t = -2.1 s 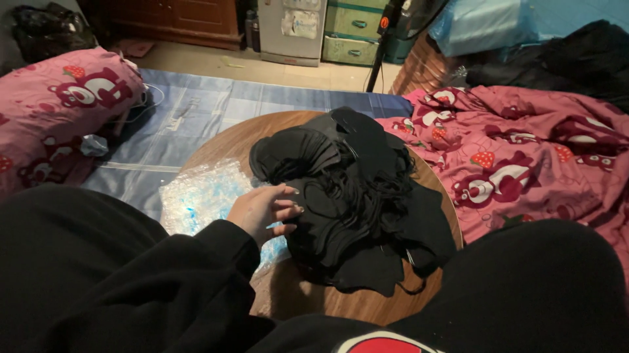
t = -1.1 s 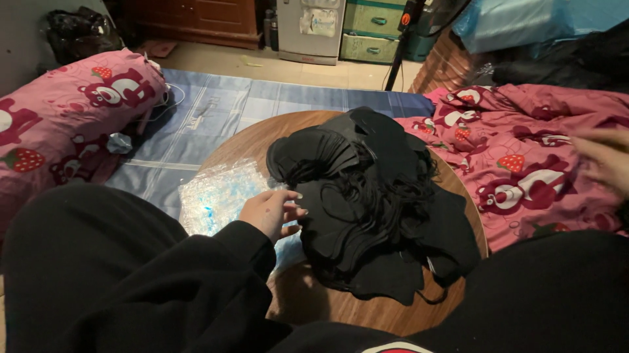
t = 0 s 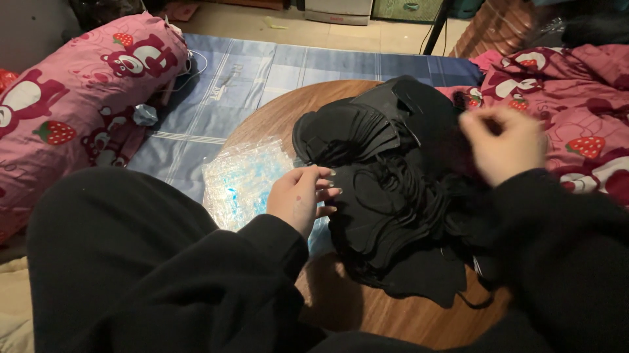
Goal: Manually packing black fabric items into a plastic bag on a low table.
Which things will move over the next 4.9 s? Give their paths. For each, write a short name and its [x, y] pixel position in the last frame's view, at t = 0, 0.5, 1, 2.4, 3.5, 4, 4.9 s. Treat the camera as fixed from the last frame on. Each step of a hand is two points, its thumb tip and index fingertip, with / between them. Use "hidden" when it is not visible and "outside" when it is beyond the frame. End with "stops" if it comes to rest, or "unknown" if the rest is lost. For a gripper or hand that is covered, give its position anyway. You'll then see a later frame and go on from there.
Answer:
stack of black face masks: [454, 152] [364, 179] [290, 135] [302, 145] [366, 182] [365, 185] [288, 140]
left hand: [320, 167]/[330, 172] [378, 150]/[385, 178] [271, 109]/[288, 127] [286, 120]/[299, 136] [360, 161]/[373, 189] [368, 168]/[376, 198] [262, 126]/[277, 142]
right hand: [461, 121]/[469, 115] [384, 153]/[381, 143] [365, 246]/[351, 194] [370, 235]/[351, 192] [378, 160]/[375, 141] [378, 166]/[374, 148] [366, 244]/[351, 193]

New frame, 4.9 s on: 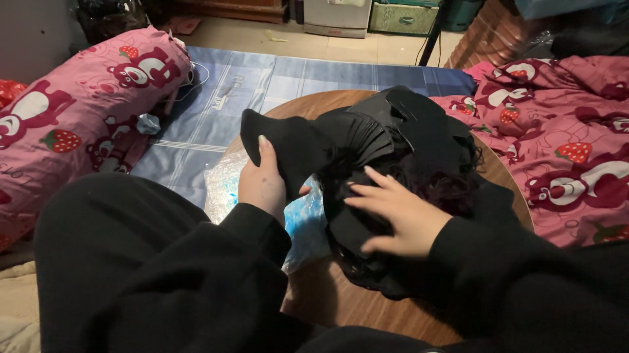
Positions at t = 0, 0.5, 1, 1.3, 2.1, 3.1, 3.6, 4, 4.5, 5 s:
stack of black face masks: [288, 147] [292, 151] [301, 148] [336, 173] [364, 193] [360, 205] [306, 150] stops
black face mask: [359, 221] [359, 221] [407, 125] [375, 163] hidden hidden hidden hidden hidden hidden
left hand: [263, 133]/[277, 149] [267, 136]/[280, 152] [283, 138]/[304, 150] [330, 152]/[351, 171] [368, 174]/[373, 203] [367, 201]/[365, 220] [288, 137]/[301, 159] [286, 133]/[296, 151] [286, 133]/[300, 152] [286, 132]/[303, 151]
right hand: [363, 247]/[349, 198] [373, 243]/[353, 203] [427, 126]/[434, 120] [398, 147]/[403, 128] [377, 165]/[372, 148] [357, 187]/[350, 147] [368, 185]/[369, 161] [361, 258]/[345, 198] [360, 256]/[347, 201] [355, 247]/[346, 200]

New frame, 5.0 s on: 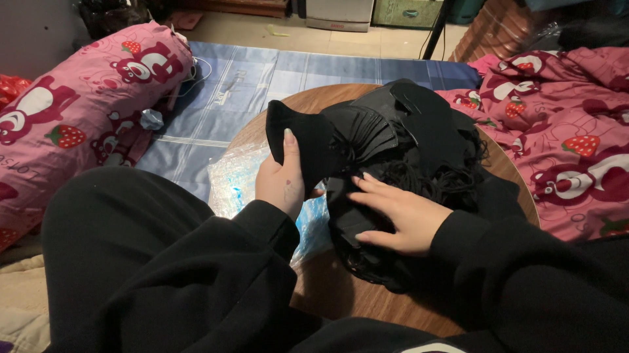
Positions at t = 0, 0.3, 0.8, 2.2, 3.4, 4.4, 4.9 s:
stack of black face masks: [307, 143] [308, 144] [309, 145] [339, 168] [360, 180] [323, 142] [293, 134]
black face mask: hidden [354, 215] [354, 215] [381, 164] hidden hidden hidden
left hand: [289, 126]/[306, 146] [291, 125]/[308, 147] [293, 126]/[309, 148] [343, 142]/[358, 166] [363, 174]/[362, 196] [311, 125]/[316, 162] [271, 114]/[298, 150]
right hand: [359, 242]/[350, 195] [351, 259]/[346, 193] [342, 239]/[344, 189] [392, 147]/[398, 124] [370, 164]/[372, 131] [378, 175]/[375, 159] [352, 260]/[345, 189]

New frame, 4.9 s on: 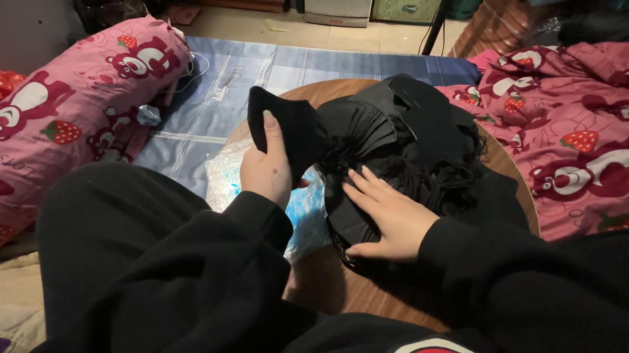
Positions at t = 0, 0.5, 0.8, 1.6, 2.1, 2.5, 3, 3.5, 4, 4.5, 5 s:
stack of black face masks: [290, 129] [293, 132] [293, 132] [350, 172] [364, 179] [363, 178] [355, 173] [353, 169] [353, 168] [352, 169] [328, 140]
left hand: [268, 108]/[295, 145] [272, 110]/[299, 144] [271, 111]/[298, 144] [345, 143]/[373, 179] [363, 160]/[373, 201] [363, 164]/[371, 194] [353, 181]/[340, 196] [346, 180]/[339, 189] [351, 176]/[342, 187] [353, 175]/[341, 187] [308, 121]/[319, 168]
right hand: [350, 256]/[343, 185] [355, 233]/[346, 195] [378, 208]/[348, 192] [379, 150]/[384, 121] [370, 158]/[370, 134] [375, 157]/[371, 136] [354, 178]/[346, 139] [355, 180]/[346, 145] [357, 176]/[345, 144] [358, 176]/[346, 144] [375, 169]/[375, 138]

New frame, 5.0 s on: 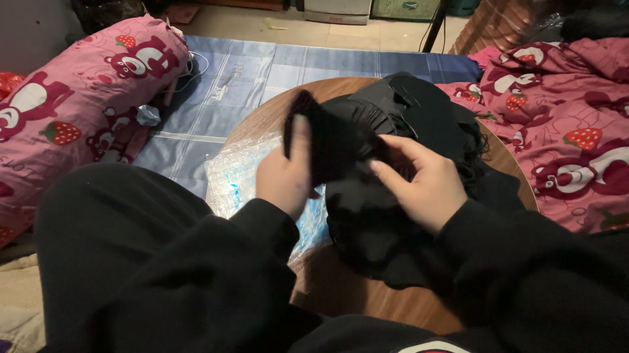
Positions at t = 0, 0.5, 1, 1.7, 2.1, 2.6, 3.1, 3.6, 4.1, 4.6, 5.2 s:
stack of black face masks: [326, 139] [275, 133] [277, 133] [345, 168] [360, 178] [361, 188] [356, 178] [297, 142] stops
black face mask: hidden hidden hidden hidden hidden hidden hidden hidden [357, 214] [357, 214] [372, 205]
left hand: [306, 120]/[318, 167] [244, 108]/[272, 143] [250, 105]/[277, 141] [358, 140]/[365, 182] [373, 161]/[374, 194] [366, 187]/[359, 208] [354, 180]/[339, 208] [276, 121]/[297, 155] [280, 120]/[295, 151] stops
right hand: [374, 167]/[374, 136] [358, 254]/[347, 181] [379, 203]/[354, 186] [371, 152]/[375, 121] [371, 156]/[366, 130] [354, 173]/[346, 138] [355, 179]/[355, 126] [367, 186]/[363, 153] [356, 261]/[345, 188] [354, 236]/[346, 194] [383, 170]/[365, 160]

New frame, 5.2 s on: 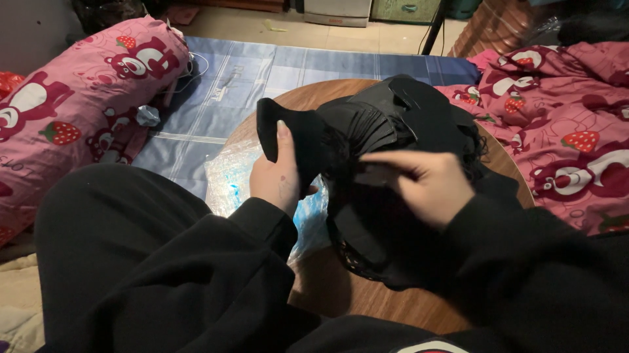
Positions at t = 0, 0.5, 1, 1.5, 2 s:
stack of black face masks: [300, 140] [342, 169] [364, 180] [361, 176] [359, 192]
black face mask: [374, 206] [378, 166] hidden hidden hidden
left hand: [283, 119]/[299, 151] [368, 140]/[365, 171] [389, 167]/[381, 198] [376, 175]/[372, 202] [362, 196]/[360, 213]
right hand: [384, 172]/[367, 162] [383, 149]/[387, 117] [374, 155]/[369, 131] [373, 157]/[373, 117] [353, 186]/[342, 149]

